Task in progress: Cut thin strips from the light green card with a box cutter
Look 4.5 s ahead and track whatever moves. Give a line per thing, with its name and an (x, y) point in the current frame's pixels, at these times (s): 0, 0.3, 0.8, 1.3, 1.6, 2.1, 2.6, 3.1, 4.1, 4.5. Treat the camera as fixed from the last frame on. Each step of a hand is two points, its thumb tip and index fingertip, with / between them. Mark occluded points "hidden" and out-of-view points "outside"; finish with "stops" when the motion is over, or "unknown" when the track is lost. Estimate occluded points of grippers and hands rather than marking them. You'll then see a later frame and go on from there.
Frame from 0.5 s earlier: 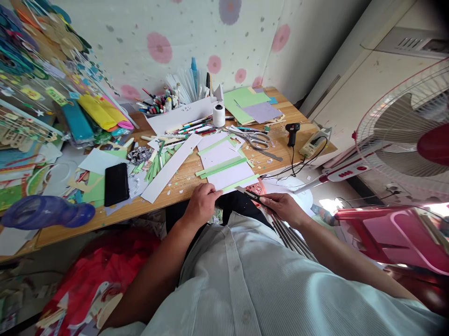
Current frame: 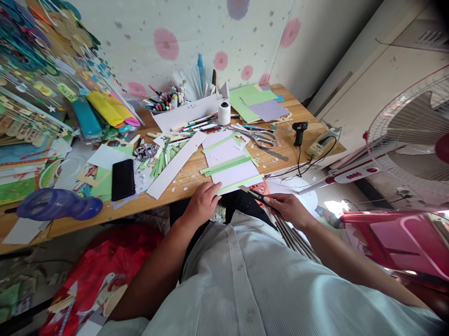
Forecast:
left hand: (219, 195)/(225, 186) (219, 195)/(224, 189) (226, 194)/(232, 193) (226, 191)/(235, 191) (226, 191)/(235, 189) (226, 191)/(235, 189) (225, 192)/(229, 190) (225, 195)/(231, 196) (232, 186)/(232, 191) (232, 185)/(239, 184)

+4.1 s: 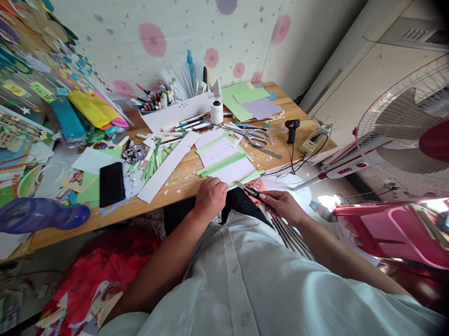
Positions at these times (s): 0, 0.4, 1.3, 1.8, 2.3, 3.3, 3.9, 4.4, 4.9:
black box cutter: (253, 192) (253, 193) (253, 193) (253, 193) (252, 193) (246, 195) (241, 198) (260, 190) (260, 189)
left hand: (226, 186)/(227, 192) (226, 186)/(233, 184) (228, 193)/(236, 188) (228, 197)/(233, 188) (221, 199)/(227, 188) (221, 201)/(227, 188) (221, 202)/(227, 187) (221, 199)/(226, 189) (221, 194)/(223, 189)
right hand: (259, 195)/(255, 198) (260, 195)/(255, 197) (259, 194)/(255, 196) (260, 195)/(255, 196) (259, 194)/(254, 196) (250, 197)/(247, 197) (243, 200)/(241, 200) (265, 191)/(261, 193) (266, 191)/(262, 192)

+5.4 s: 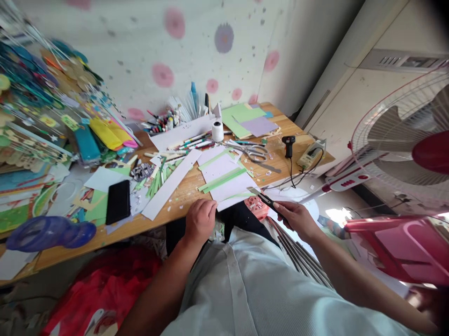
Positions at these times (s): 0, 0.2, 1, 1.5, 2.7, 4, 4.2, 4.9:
light green card strip: (233, 197) (224, 183) (215, 159) stops
left hand: (215, 203)/(217, 204) (202, 190)/(205, 190) (201, 169)/(200, 169) (203, 185)/(206, 184) (199, 177)/(205, 175) (220, 180)/(221, 181) stops

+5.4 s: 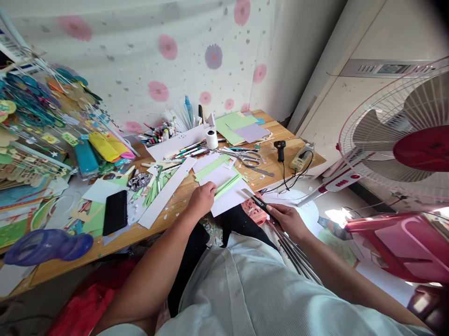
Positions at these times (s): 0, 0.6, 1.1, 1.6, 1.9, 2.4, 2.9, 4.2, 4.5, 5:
black box cutter: (260, 203) (247, 203) (246, 202) (246, 203) (244, 202) (244, 202) (245, 204) (240, 199) stops
bunch of light green card strips: (224, 188) (222, 194) (222, 193) (222, 194) (219, 193) (220, 195) (219, 196) (221, 197) (220, 194) (217, 194)
left hand: (214, 190)/(217, 192) (212, 195)/(219, 189) (218, 194)/(222, 195) (216, 198)/(220, 193) (216, 197)/(218, 189) (213, 194)/(216, 187) (214, 192)/(219, 184) (214, 193)/(221, 184) (212, 191)/(219, 184) (214, 188)/(215, 179)
right hand: (266, 207)/(261, 206) (252, 208)/(249, 205) (252, 209)/(249, 205) (250, 209)/(247, 204) (249, 209)/(247, 205) (249, 210)/(246, 205) (248, 209)/(245, 206) (245, 206)/(242, 204) stops

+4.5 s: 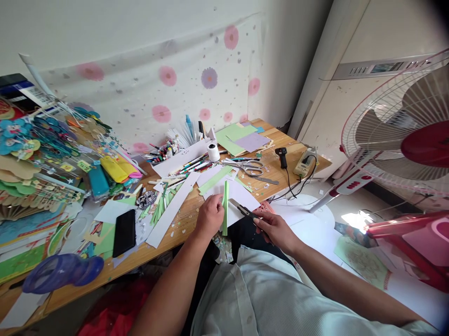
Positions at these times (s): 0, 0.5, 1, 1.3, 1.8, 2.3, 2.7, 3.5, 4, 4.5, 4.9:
black box cutter: (246, 211) (248, 213) (255, 212) (263, 212) (267, 217) (269, 216) (269, 211) stops
left hand: (217, 205)/(224, 197) (219, 201)/(220, 192) (225, 207)/(226, 199) (222, 207)/(228, 206) (229, 206)/(231, 206) (231, 205)/(232, 206) (230, 204)/(232, 207) (231, 208)/(234, 209) (230, 208)/(234, 210) (231, 205)/(234, 207) (230, 203)/(233, 202)
right hand: (252, 219)/(250, 215) (254, 219)/(252, 214) (260, 219)/(257, 214) (268, 217)/(263, 214) (274, 223)/(269, 219) (276, 221)/(270, 218) (277, 218)/(271, 214) stops

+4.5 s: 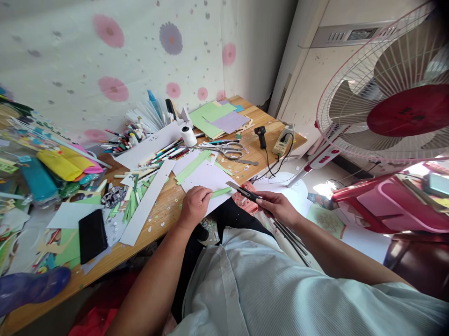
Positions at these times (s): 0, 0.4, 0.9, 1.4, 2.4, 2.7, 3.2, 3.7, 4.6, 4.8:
black box cutter: (246, 193) (248, 193) (250, 193) (250, 195) (250, 198) (247, 202) (242, 204) (242, 204) (241, 199) (242, 200)
left hand: (210, 193)/(213, 194) (209, 190)/(212, 190) (208, 190)/(212, 189) (209, 190)/(212, 189) (212, 196)/(215, 199) (212, 198)/(216, 201) (212, 200)/(216, 201) (207, 199)/(210, 201) (211, 200)/(211, 203) (203, 205)/(206, 207)
right hand: (256, 200)/(249, 194) (259, 199)/(251, 193) (260, 200)/(253, 195) (259, 200)/(253, 196) (257, 203)/(251, 200) (254, 207)/(249, 202) (247, 209)/(243, 203) (247, 208)/(244, 204) (249, 203)/(245, 199) (249, 204)/(245, 201)

